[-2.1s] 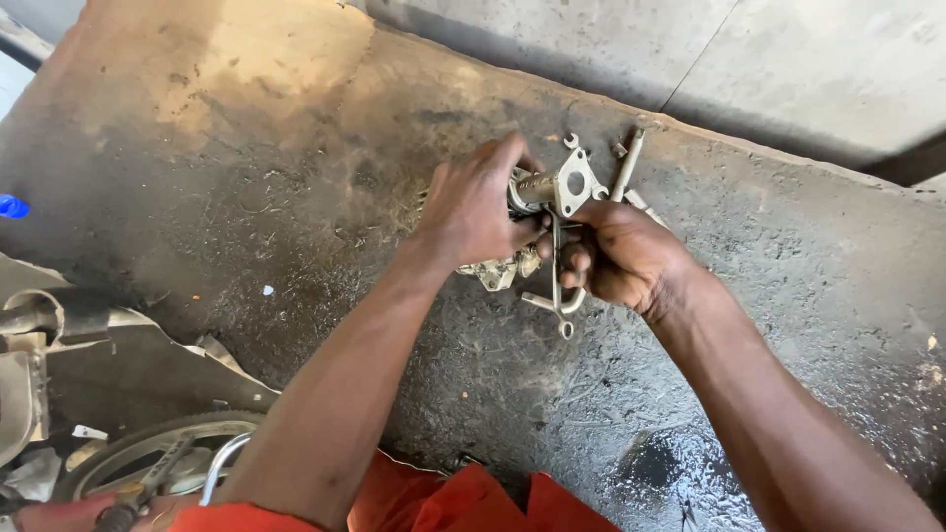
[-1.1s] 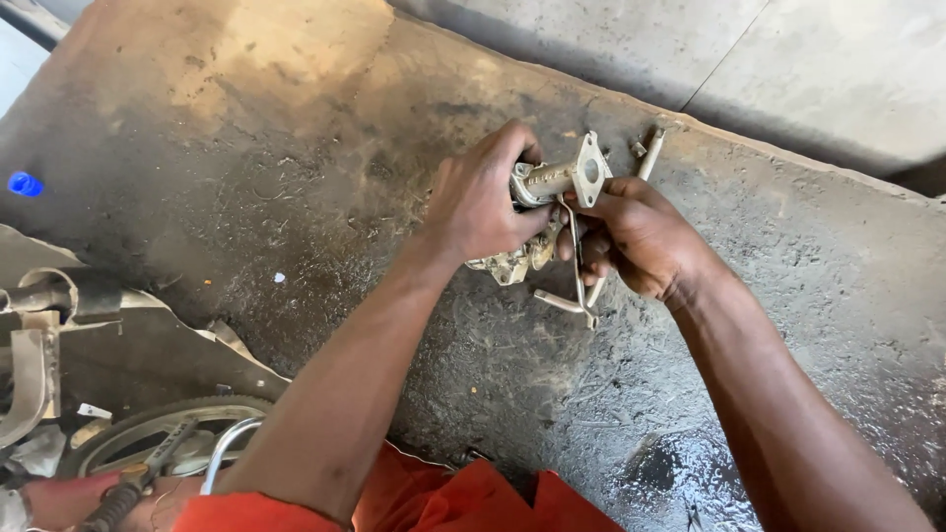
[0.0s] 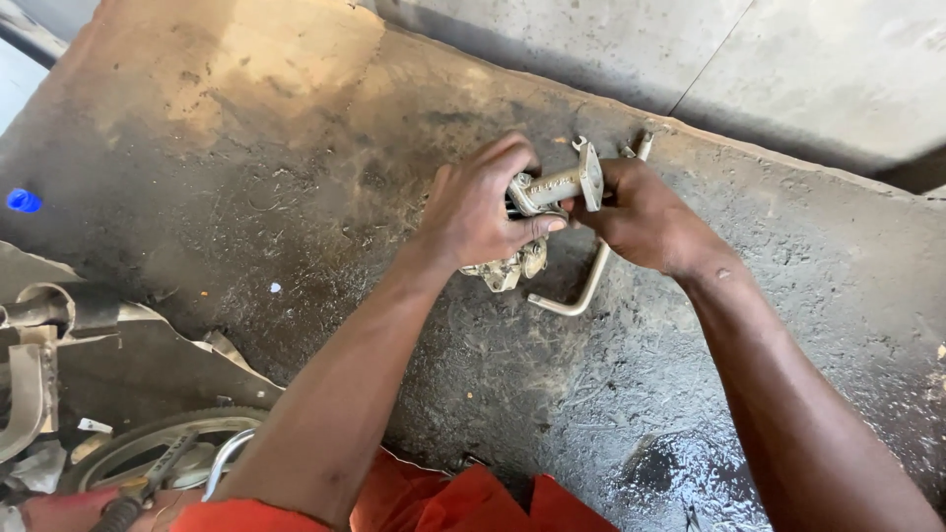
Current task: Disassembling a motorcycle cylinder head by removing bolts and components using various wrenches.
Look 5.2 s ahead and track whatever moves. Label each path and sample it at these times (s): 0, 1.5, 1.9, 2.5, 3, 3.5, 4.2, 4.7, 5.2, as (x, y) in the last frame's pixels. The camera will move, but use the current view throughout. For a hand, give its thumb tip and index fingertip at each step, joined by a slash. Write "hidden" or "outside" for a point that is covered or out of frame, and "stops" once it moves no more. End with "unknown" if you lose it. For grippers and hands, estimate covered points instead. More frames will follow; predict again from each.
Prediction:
flanged metal intake pipe: (559, 186) (556, 194) (557, 171) (564, 176) (579, 175) (576, 172) (565, 161) (613, 157) (600, 161)
offset double ring spanner: hidden hidden (591, 228) (586, 254) (612, 194) (587, 259) (565, 236) (610, 203) (594, 194)
left hand: (562, 220)/(534, 174) (555, 227)/(533, 181) (557, 207)/(543, 163) (564, 215)/(544, 168) (584, 209)/(564, 162) (554, 215)/(546, 169) (540, 199)/(525, 167) (555, 200)/(548, 183) (541, 189)/(544, 186)
right hand: (569, 209)/(565, 217) (565, 216)/(553, 221) (579, 197)/(571, 223) (566, 189)/(576, 213) (586, 201)/(581, 197) (579, 193)/(577, 215) (587, 154)/(562, 183) (642, 126)/(629, 158) (626, 145)/(609, 165)

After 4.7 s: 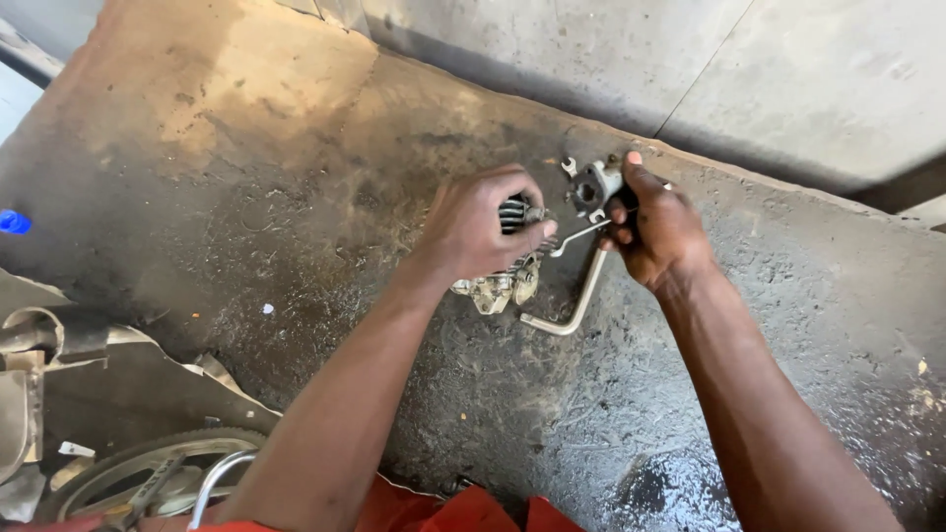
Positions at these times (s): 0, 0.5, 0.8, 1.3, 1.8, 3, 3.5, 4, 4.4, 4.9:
finned motorcycle cylinder head: (504, 266) (512, 264) (515, 256) (501, 253) (492, 245) (505, 251) (498, 241) (497, 243) (491, 245) (490, 247)
flanged metal intake pipe: (600, 182) (589, 183) (566, 167) (549, 157) stops
offset double ring spanner: (599, 226) (584, 214) (563, 192) (576, 209) hidden (565, 324) (580, 304) (548, 182) (552, 221) (519, 236)
left hand: (544, 224)/(538, 207) (531, 213)/(534, 210) (523, 196)/(530, 201) (500, 181)/(517, 196) (501, 186)/(520, 167) (499, 225)/(517, 184) (492, 206)/(498, 182) (479, 193)/(488, 193) (476, 184)/(480, 188) (484, 194)/(484, 195)
right hand: (627, 152)/(616, 183) (613, 168)/(597, 187) (575, 144)/(566, 159) (550, 160)/(537, 170) (501, 253)/(511, 200) (533, 219)/(534, 265) (597, 180)/(549, 237) (598, 139)/(533, 158) (572, 187)/(526, 195) (534, 250)/(511, 225)

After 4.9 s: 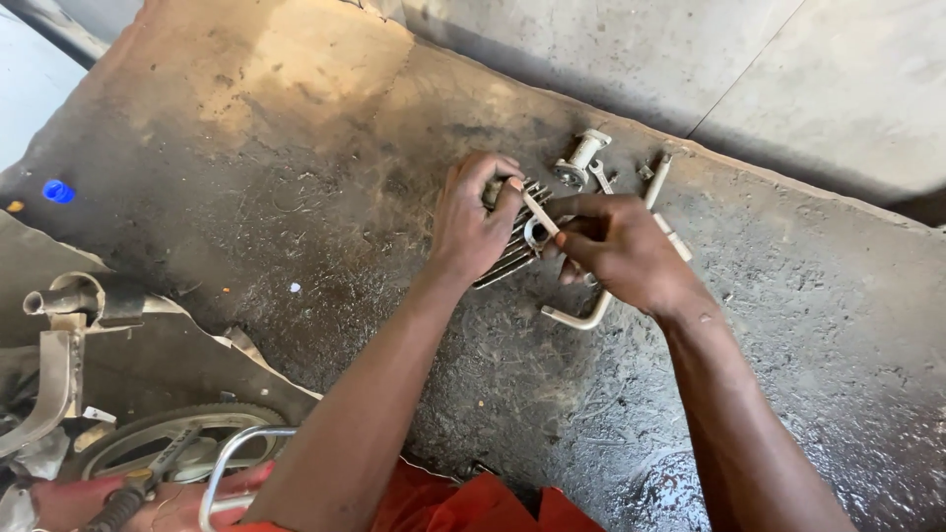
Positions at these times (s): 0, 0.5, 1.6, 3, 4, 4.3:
offset double ring spanner: (550, 226) (564, 220) (565, 200) (588, 185) (595, 185) (552, 272)
left hand: (517, 183)/(517, 185) (516, 203)/(525, 166) (549, 291)/(517, 167) (505, 175)/(518, 174) stops
right hand: (565, 241)/(543, 216) (533, 206)/(539, 226) (540, 210)/(546, 216) (523, 208)/(530, 207) (530, 222)/(544, 227) (529, 218)/(520, 248)

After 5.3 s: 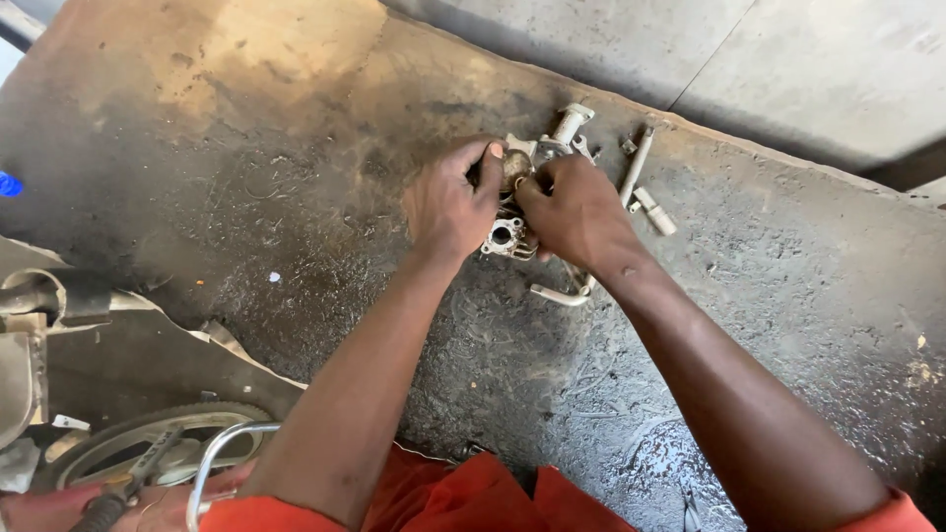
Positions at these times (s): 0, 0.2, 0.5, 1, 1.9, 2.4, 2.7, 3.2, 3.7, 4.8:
offset double ring spanner: (559, 248) (529, 248) (584, 188) (557, 239) (590, 194) (582, 198) (588, 123) (532, 246) (586, 152) (587, 162)
right hand: (517, 195)/(519, 225) (519, 186)/(509, 217) (527, 185)/(529, 198) (519, 190)/(520, 227) (521, 191)/(529, 200) (517, 194)/(525, 209) (522, 195)/(539, 193) (513, 182)/(505, 214) (517, 178)/(527, 195) (523, 186)/(530, 199)

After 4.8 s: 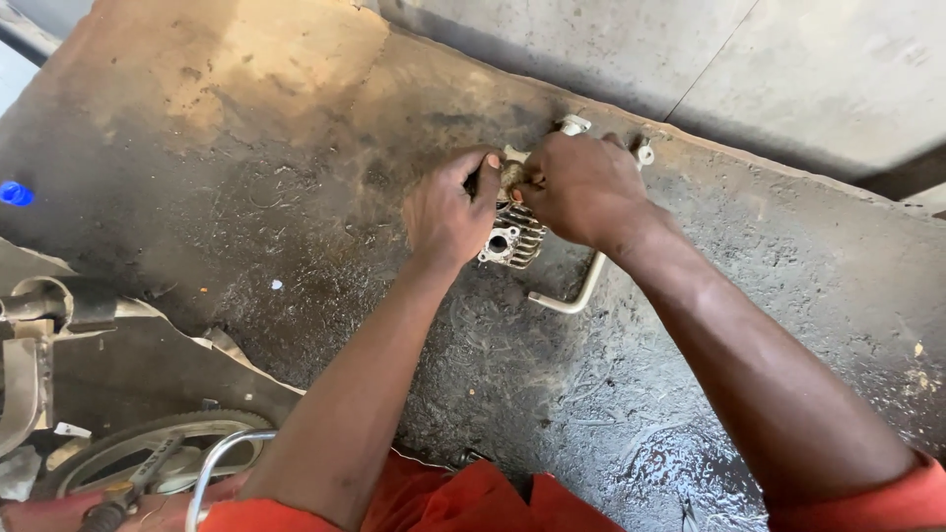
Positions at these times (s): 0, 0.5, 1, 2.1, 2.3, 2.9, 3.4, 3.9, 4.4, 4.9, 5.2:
offset double ring spanner: (582, 173) (525, 258) (586, 184) (587, 164) (578, 210) (582, 207) (550, 253) (581, 190) (550, 247) (516, 256) (526, 272)
left hand: (493, 161)/(504, 162) (489, 166)/(501, 163) (489, 164)/(504, 159) (492, 160)/(504, 160) (492, 160)/(501, 157) (493, 164)/(506, 161) (493, 164)/(501, 159) (490, 163)/(501, 159) (489, 161)/(497, 157) (494, 167)/(497, 174) (488, 175)/(485, 190)
right hand: (520, 197)/(527, 209) (511, 194)/(505, 220) (523, 193)/(532, 209) (521, 195)/(533, 209) (513, 198)/(517, 209) (514, 196)/(518, 208) (522, 201)/(520, 244) (517, 196)/(524, 205) (514, 201)/(520, 218) (513, 190)/(510, 220) (496, 209)/(498, 233)

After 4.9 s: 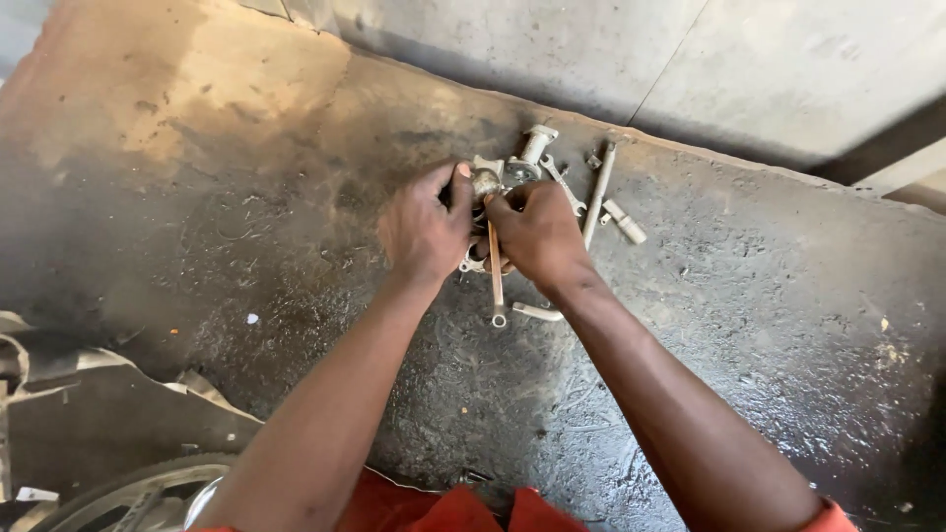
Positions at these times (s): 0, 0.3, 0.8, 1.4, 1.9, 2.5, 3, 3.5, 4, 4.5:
offset double ring spanner: (495, 263) (506, 278) (502, 261) (502, 252) (501, 257) (503, 256) (545, 191) (485, 256) (548, 210) hidden
left hand: (467, 176)/(470, 183) (461, 184)/(460, 199) (475, 161)/(468, 155) (473, 157)/(472, 159) (475, 164)/(470, 171) (480, 161)/(467, 175) (462, 166)/(464, 185) (466, 168)/(466, 167) (458, 163)/(467, 168) (458, 160)/(466, 168)
right hand: (487, 197)/(486, 227) (472, 217)/(476, 241) (490, 198)/(481, 220) (485, 196)/(480, 210) (480, 200)/(477, 215) (479, 196)/(479, 218) (488, 199)/(496, 204) (488, 192)/(476, 219) (485, 202)/(496, 211) (482, 198)/(486, 213)

